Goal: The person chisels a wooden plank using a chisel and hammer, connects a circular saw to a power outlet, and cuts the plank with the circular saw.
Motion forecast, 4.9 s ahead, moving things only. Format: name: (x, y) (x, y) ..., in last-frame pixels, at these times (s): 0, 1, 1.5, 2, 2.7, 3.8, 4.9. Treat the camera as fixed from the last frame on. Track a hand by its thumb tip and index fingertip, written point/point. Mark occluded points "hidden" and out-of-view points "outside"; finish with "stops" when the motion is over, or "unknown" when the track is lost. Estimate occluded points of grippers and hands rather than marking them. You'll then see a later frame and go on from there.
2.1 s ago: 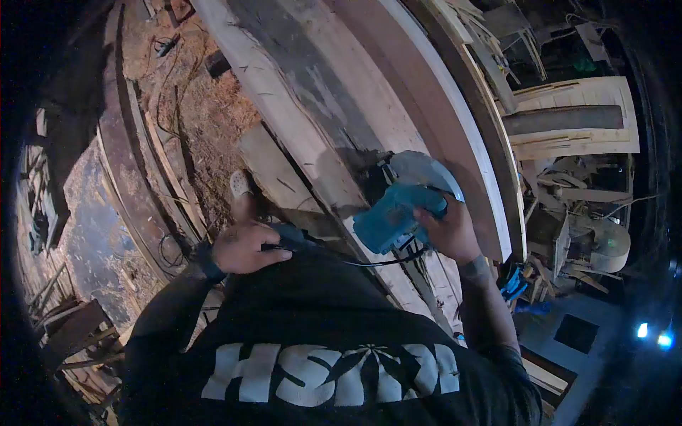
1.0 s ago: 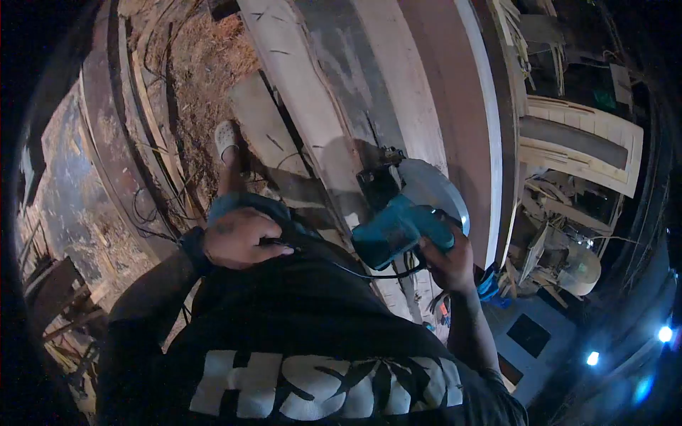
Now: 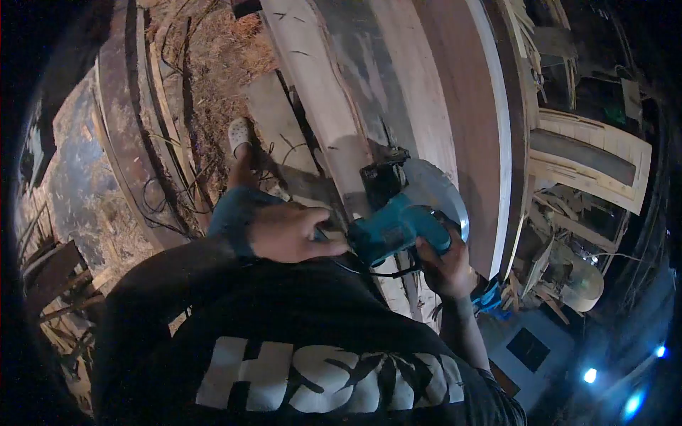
teal circular saw with black cord: (406, 216) (396, 186) (388, 160) (381, 141) (364, 97) (334, 33) outside
left hand: (340, 251)/(311, 238) (359, 230)/(350, 208) (353, 202)/(338, 187) (345, 180)/(329, 174) (324, 130)/(307, 133) (297, 58)/(288, 77) outside/(254, 25)
right hand: (418, 241)/(430, 221) (408, 212)/(417, 191) (405, 181)/(411, 162) (395, 158)/(403, 138) (378, 104)/(390, 91) (350, 33)/(366, 27) outside

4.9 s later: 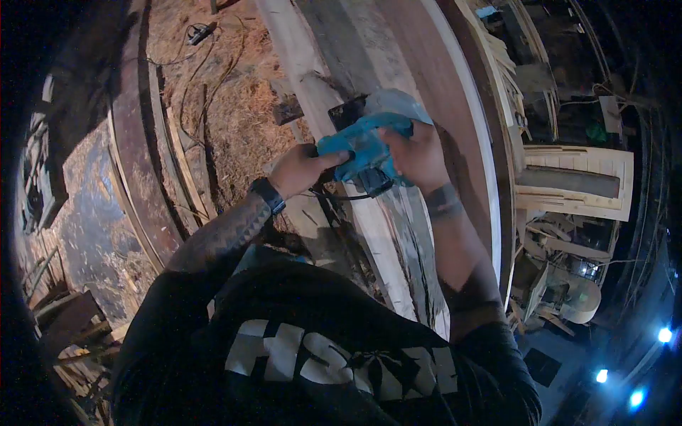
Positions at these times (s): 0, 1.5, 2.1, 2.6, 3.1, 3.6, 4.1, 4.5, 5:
teal circular saw with black cord: (369, 138) (323, 57) (320, 54) (321, 56) (317, 58) (320, 42) (315, 28) (298, 1) outside
left hand: (343, 157)/(324, 169) (291, 61)/(276, 78) (290, 50)/(281, 74) (282, 63)/(282, 61) (276, 64)/(277, 61) (292, 50)/(276, 78) (286, 42)/(275, 67) (271, 13)/(261, 34) outside/(250, 5)
right hand: (381, 133)/(390, 126) (325, 32)/(343, 41) (325, 24)/(341, 43) (325, 28)/(342, 41) (326, 23)/(341, 43) (329, 30)/(350, 34) (322, 17)/(340, 15) outside outside

